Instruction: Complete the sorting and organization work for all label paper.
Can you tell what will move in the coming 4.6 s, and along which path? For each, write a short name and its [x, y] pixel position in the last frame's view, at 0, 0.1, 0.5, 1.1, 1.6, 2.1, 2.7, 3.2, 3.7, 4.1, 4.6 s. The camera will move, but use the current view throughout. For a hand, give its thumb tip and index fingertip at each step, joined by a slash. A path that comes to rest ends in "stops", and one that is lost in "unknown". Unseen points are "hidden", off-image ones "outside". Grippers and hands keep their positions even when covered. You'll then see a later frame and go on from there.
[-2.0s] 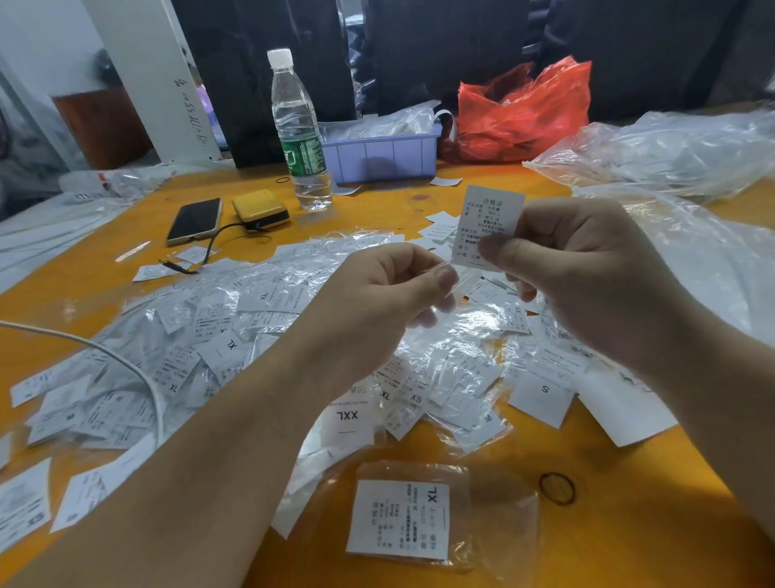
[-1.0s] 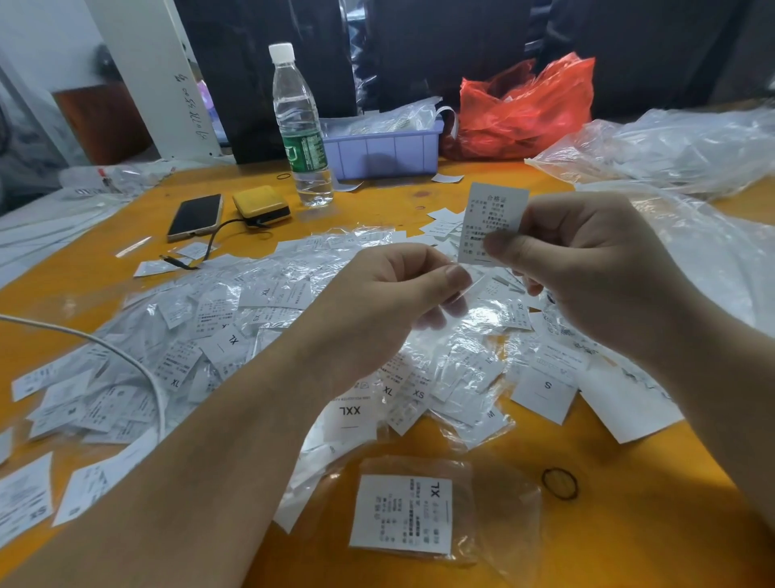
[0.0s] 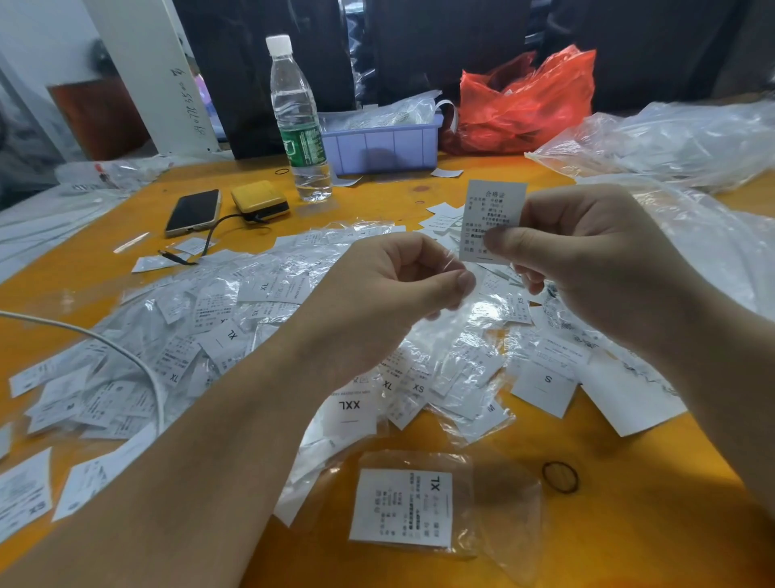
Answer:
white printed certificate label: [492, 221] [491, 222] [490, 221] [494, 220] [493, 223] [494, 226] [473, 240] [469, 246] [459, 255] [449, 262] [428, 295]
left hand: [480, 282]/[469, 284] [482, 285]/[469, 287] [486, 290]/[472, 291] [485, 289]/[471, 288] [483, 291]/[470, 291] [480, 290]/[470, 288] [475, 274]/[472, 281] [461, 263]/[466, 275] [457, 258]/[463, 271] [449, 252]/[452, 267] [444, 251]/[448, 268]
right hand: [486, 231]/[469, 232] [486, 229]/[469, 231] [484, 231]/[470, 235] [489, 230]/[473, 229] [487, 236]/[469, 234] [489, 239]/[471, 237] [469, 259]/[452, 259] [471, 253]/[459, 269] [477, 237]/[475, 259] [469, 248]/[476, 272] [449, 279]/[445, 290]

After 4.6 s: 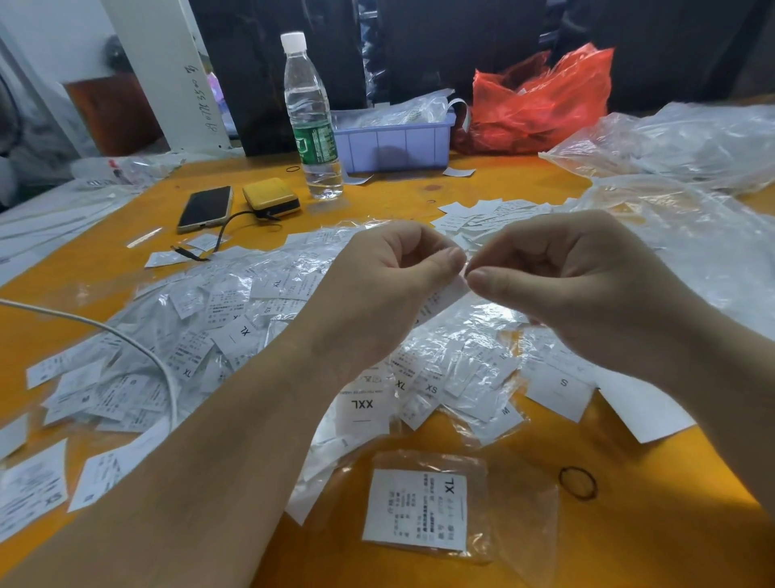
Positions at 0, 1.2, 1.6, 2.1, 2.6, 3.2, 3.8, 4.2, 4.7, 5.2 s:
XL label in clear sleeve: [420, 508] [445, 414] [445, 397] stops
small clear plastic sleeve: [522, 516] [522, 516] [522, 516] [506, 407] [482, 285] [424, 251] [437, 260] [435, 259] [436, 261] [445, 265]
white size M label: hidden hidden hidden hidden hidden hidden [487, 307] [489, 302] [489, 302] [501, 319]
left hand: [460, 251]/[464, 268] [422, 291]/[407, 223] [473, 333]/[472, 308] [428, 334]/[458, 313] [481, 280]/[474, 273] [433, 242]/[416, 271] [438, 269]/[431, 277] [436, 268]/[432, 275] [442, 269]/[437, 278] [444, 274]/[439, 282]
right hand: [467, 279]/[462, 290] [453, 412]/[475, 403] [469, 378]/[494, 354] [481, 403]/[501, 397] [497, 290]/[494, 258] [519, 304]/[493, 295] [510, 312]/[488, 291] [530, 289]/[485, 291] [496, 316]/[486, 280] [506, 323]/[502, 314]

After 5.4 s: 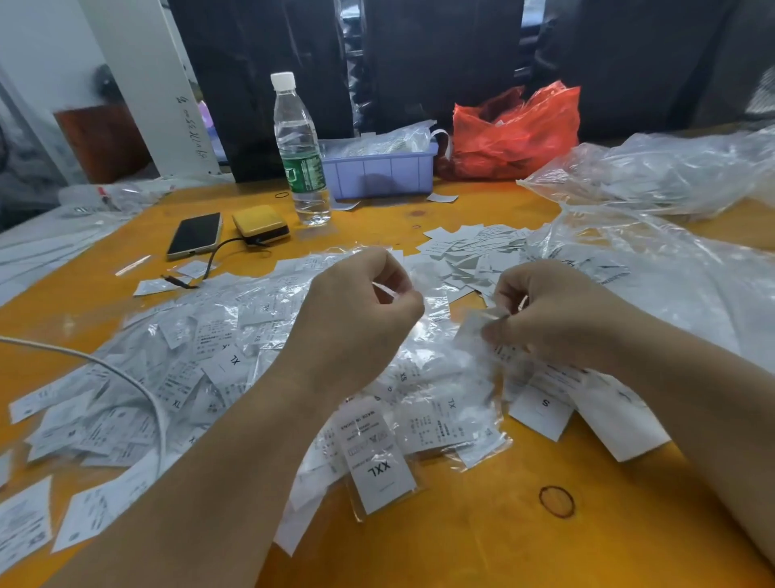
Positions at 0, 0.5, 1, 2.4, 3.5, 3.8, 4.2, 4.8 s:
small clear plastic sleeve: [418, 281] [401, 264] [393, 251] [418, 256] [423, 280] [431, 274] [430, 276] [426, 284]
white size M label: [480, 336] [483, 273] [458, 281] [463, 309] [475, 299] [471, 309] [479, 297] [484, 293]
left hand: [417, 290]/[412, 297] [408, 267]/[389, 259] [404, 255]/[379, 236] [439, 264]/[431, 252] [444, 299]/[440, 258] [442, 290]/[449, 294] [446, 301]/[451, 304] [459, 311]/[453, 324]
right hand: [483, 333]/[504, 321] [472, 296]/[475, 283] [457, 303]/[461, 303] [452, 302]/[454, 327] [461, 285]/[457, 304] [455, 300]/[457, 320] [466, 289]/[453, 299] [467, 282]/[459, 295]

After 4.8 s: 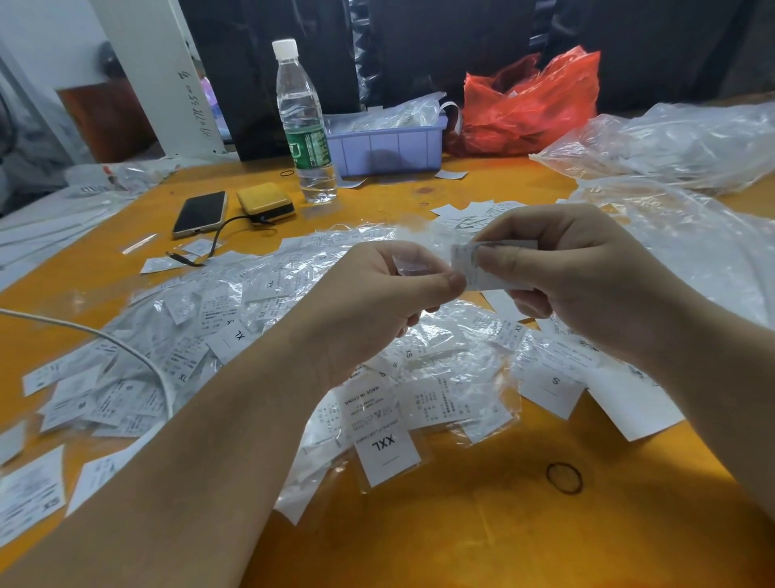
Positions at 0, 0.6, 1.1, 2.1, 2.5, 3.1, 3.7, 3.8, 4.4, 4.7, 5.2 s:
small clear plastic sleeve: [432, 256] [428, 248] [419, 243] [444, 255] [437, 267] [452, 287] [426, 261] [428, 262] [454, 272] [437, 253] [437, 257]
white size M label: [493, 265] [491, 281] [501, 267] [517, 247] [512, 264] [518, 265] [523, 256] [517, 262] [510, 269] [524, 252] [499, 267]
left hand: [466, 285]/[460, 298] [474, 269]/[463, 274] [459, 271]/[457, 248] [455, 273]/[457, 239] [469, 303]/[464, 245] [462, 292]/[464, 264] [387, 230]/[393, 232] [396, 233]/[402, 237] [444, 269]/[444, 263] [403, 239]/[404, 238] [412, 243]/[413, 243]
right hand: [475, 255]/[467, 268] [472, 276]/[467, 288] [495, 260]/[488, 283] [513, 241]/[484, 238] [464, 281]/[453, 285] [466, 295]/[464, 295] [465, 279]/[474, 278] [459, 283]/[464, 281] [458, 280]/[460, 285] [487, 255]/[479, 249] [481, 292]/[458, 281]

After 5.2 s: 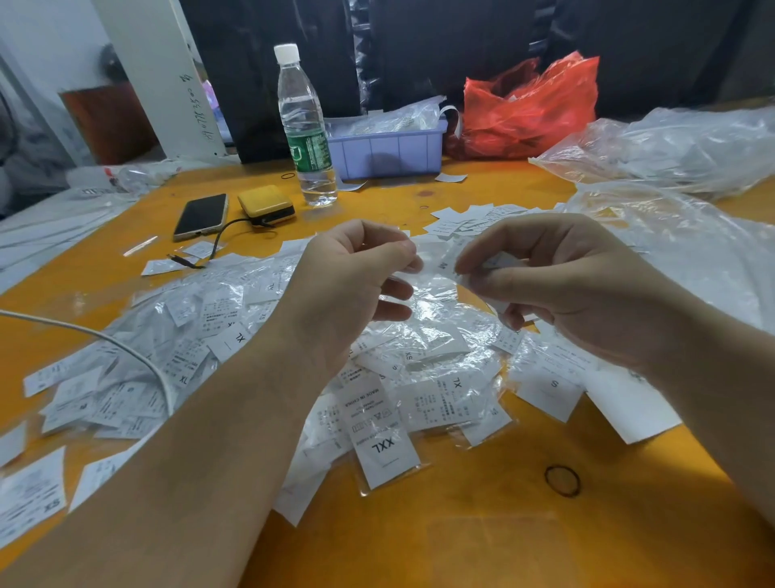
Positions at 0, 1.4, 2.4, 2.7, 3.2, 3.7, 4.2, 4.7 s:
small clear plastic sleeve: [437, 261] [411, 254] [406, 257] [409, 256] [420, 242] [422, 247] [427, 263] [414, 269]
white size M label: [498, 270] [457, 276] [443, 268] [446, 266] [443, 250] [434, 252] [430, 267] [412, 269]
left hand: [412, 246]/[412, 246] [453, 271]/[440, 241] [459, 283]/[447, 243] [463, 293]/[452, 252] [450, 272]/[444, 248] [446, 279]/[442, 250] [456, 278]/[445, 244] [416, 280]/[415, 246]
right hand: [480, 296]/[457, 284] [467, 308]/[463, 283] [474, 296]/[444, 258] [458, 290]/[450, 285] [461, 279]/[466, 292] [469, 274]/[462, 285] [466, 280]/[461, 295] [503, 257]/[488, 252]

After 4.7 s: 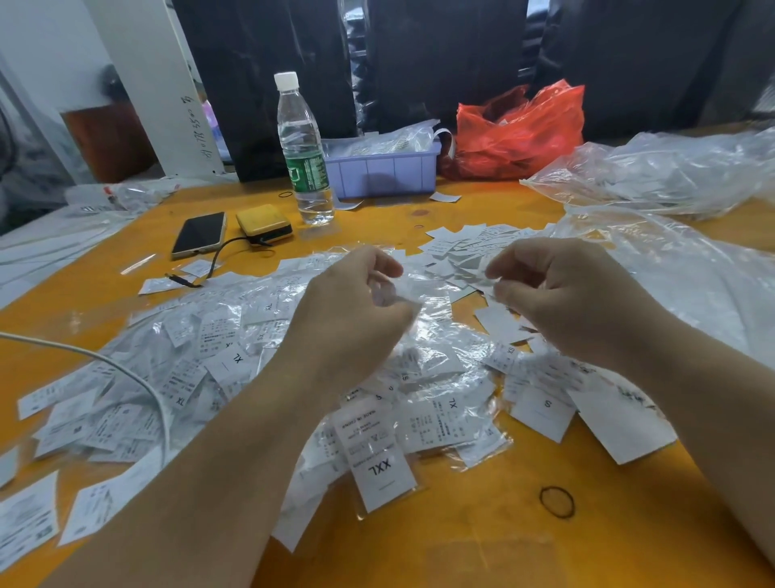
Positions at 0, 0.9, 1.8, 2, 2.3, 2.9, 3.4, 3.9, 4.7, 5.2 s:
white size XS label: [503, 323] [496, 324] [513, 284] [505, 289] [493, 297] [465, 316] [483, 339] stops
left hand: [411, 302]/[410, 269] [426, 318]/[425, 299] [451, 304]/[441, 299] [476, 283]/[477, 315] [459, 285]/[484, 315] [458, 329]/[456, 315] [469, 332]/[484, 331] [470, 332]/[489, 328] [471, 332]/[484, 336] [470, 333]/[486, 336]
right hand: [496, 279]/[481, 274] [475, 330]/[476, 288] [493, 284]/[492, 285] [455, 304]/[475, 310] [444, 335]/[446, 335] [512, 294]/[498, 305] [597, 279]/[566, 288] [581, 298]/[560, 295] [563, 299]/[563, 292] [594, 295]/[562, 291]

